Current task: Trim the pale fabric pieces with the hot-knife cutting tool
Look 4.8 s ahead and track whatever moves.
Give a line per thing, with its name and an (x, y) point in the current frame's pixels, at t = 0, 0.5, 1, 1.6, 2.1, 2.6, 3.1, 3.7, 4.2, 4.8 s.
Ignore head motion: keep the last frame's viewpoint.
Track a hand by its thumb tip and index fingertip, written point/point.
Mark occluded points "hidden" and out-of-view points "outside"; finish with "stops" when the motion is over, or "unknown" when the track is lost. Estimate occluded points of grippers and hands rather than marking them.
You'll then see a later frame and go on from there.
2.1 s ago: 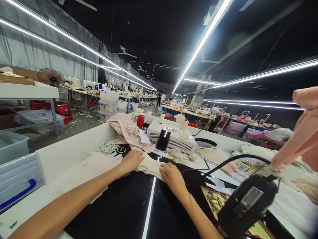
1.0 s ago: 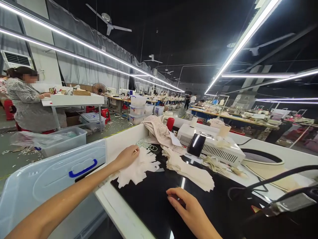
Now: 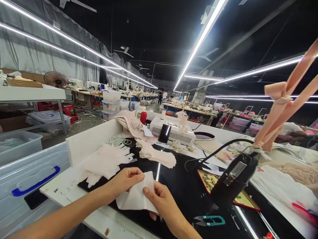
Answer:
black hot-knife cutting tool: (234, 179) (234, 179) (234, 179) (234, 179) (234, 179) (234, 179) (234, 179) (234, 179) (234, 179) (234, 169)
pale fabric piece: (137, 195) (135, 202) (130, 204) (152, 194) (152, 194) (145, 194) (144, 192) (144, 188) stops
left hand: (148, 176)/(141, 183) (148, 183)/(141, 191) (143, 182)/(137, 190) (161, 222)/(160, 202) (160, 219)/(160, 209) (127, 196)/(126, 194) (141, 199)/(146, 198) (146, 206)/(156, 199) (149, 213)/(160, 201) (153, 213)/(161, 201)
right hand: (143, 187)/(139, 192) (135, 219)/(144, 224) (131, 226)/(137, 233) (168, 181)/(160, 177) (174, 190)/(161, 185) (174, 193)/(160, 188) (164, 191)/(157, 189) (153, 212)/(154, 221) (221, 186)/(250, 171) (199, 167)/(204, 161)

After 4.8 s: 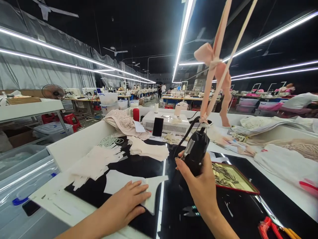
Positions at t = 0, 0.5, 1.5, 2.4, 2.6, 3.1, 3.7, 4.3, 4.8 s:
black hot-knife cutting tool: (195, 154) (181, 168) (169, 171) (173, 171) (170, 171) (167, 171) (168, 170) (166, 170) (163, 170)
left hand: (142, 208)/(151, 195) (154, 214)/(152, 215) (155, 217)/(155, 216) (152, 208)/(155, 213) (151, 207)/(155, 213) (152, 208)/(156, 213) (157, 206)/(156, 204) (154, 210)/(158, 211) (152, 212)/(156, 214)
right hand: (177, 157)/(186, 149) (170, 173)/(180, 159) (165, 176)/(174, 161) (165, 172)/(175, 160) (165, 171)/(175, 159) (163, 173)/(174, 160) stops

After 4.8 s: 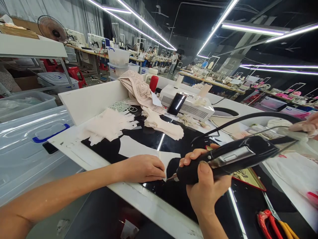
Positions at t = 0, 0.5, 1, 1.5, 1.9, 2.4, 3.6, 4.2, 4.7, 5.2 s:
black hot-knife cutting tool: (225, 159) (225, 159) (226, 158) (223, 157) (223, 156) (222, 161) (241, 151) (236, 150) (239, 154) (241, 157)
pale fabric piece: (146, 151) (146, 151) (146, 152) (146, 151) (146, 151) (146, 152) (138, 158) stops
left hand: (163, 180)/(166, 181) (163, 180)/(165, 181) (162, 179)/(164, 182) (162, 179)/(165, 182) (162, 179)/(165, 181) (161, 181)/(167, 178) (167, 178)/(175, 175) (167, 178)/(176, 175) (169, 178)/(175, 175) (163, 172)/(166, 172)
right hand: (199, 157)/(211, 147) (199, 158)/(212, 147) (200, 156)/(213, 147) (198, 155)/(211, 145) (199, 154)/(212, 146) (195, 159)/(208, 149) (214, 147)/(224, 147) (211, 147)/(219, 149) (212, 151)/(222, 148) (212, 152)/(225, 146)

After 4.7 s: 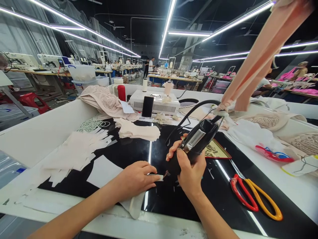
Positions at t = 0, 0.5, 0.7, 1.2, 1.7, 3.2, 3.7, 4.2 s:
black hot-knife cutting tool: (195, 142) (196, 144) (195, 146) (185, 141) (189, 141) (193, 145) (197, 154) (197, 158)
left hand: (155, 185)/(161, 179) (146, 182)/(151, 180) (145, 183)/(149, 180) (147, 183)/(151, 182) (147, 183)/(151, 182) (147, 184)/(151, 181) (131, 189)/(148, 180) (129, 188)/(143, 185)
right hand: (176, 147)/(183, 140) (176, 148)/(185, 138) (177, 149)/(186, 137) (169, 143)/(179, 134) (172, 142)/(182, 135) (174, 147)/(184, 138) (175, 156)/(187, 149) (173, 160)/(186, 150)

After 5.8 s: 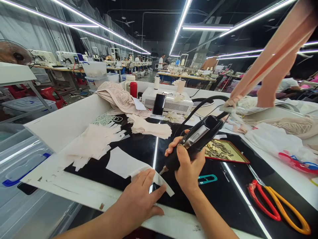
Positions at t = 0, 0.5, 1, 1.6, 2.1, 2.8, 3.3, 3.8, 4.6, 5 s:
black hot-knife cutting tool: (194, 141) (189, 145) (184, 144) (177, 138) (175, 138) (229, 139) stops
pale fabric piece: (137, 169) (137, 169) (136, 170) (136, 169) (136, 171) (139, 171) (139, 170) (141, 176) (144, 186) (142, 185)
left hand: (160, 216)/(164, 186) (158, 209)/(162, 185) (157, 213)/(159, 187) (158, 215)/(160, 188) (153, 207)/(157, 185) (143, 197)/(143, 183) (141, 180)/(141, 184) (140, 179)/(140, 186) (147, 187)/(147, 199) (145, 185)/(146, 195)
right hand: (176, 143)/(184, 139) (174, 146)/(183, 139) (174, 145)/(185, 135) (169, 141)/(180, 131) (167, 140)/(177, 131) (200, 157)/(229, 140) unknown

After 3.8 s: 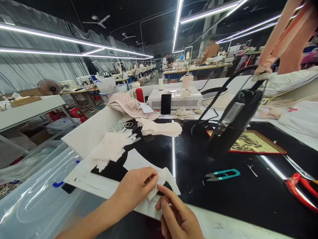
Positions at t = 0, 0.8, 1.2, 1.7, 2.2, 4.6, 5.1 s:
pale fabric piece: (154, 174) (157, 183) (156, 182) (158, 182) (157, 183) (151, 197) (150, 189)
left hand: (153, 177)/(154, 184) (160, 183)/(162, 196) (158, 182)/(160, 191) (159, 186)/(158, 189) (159, 187)/(157, 191) (154, 168)/(152, 180) (147, 171)/(146, 180)
right hand: (163, 194)/(155, 186) (164, 186)/(168, 188) (163, 190)/(166, 188) (165, 191)/(168, 184) (163, 191)/(166, 185) unknown

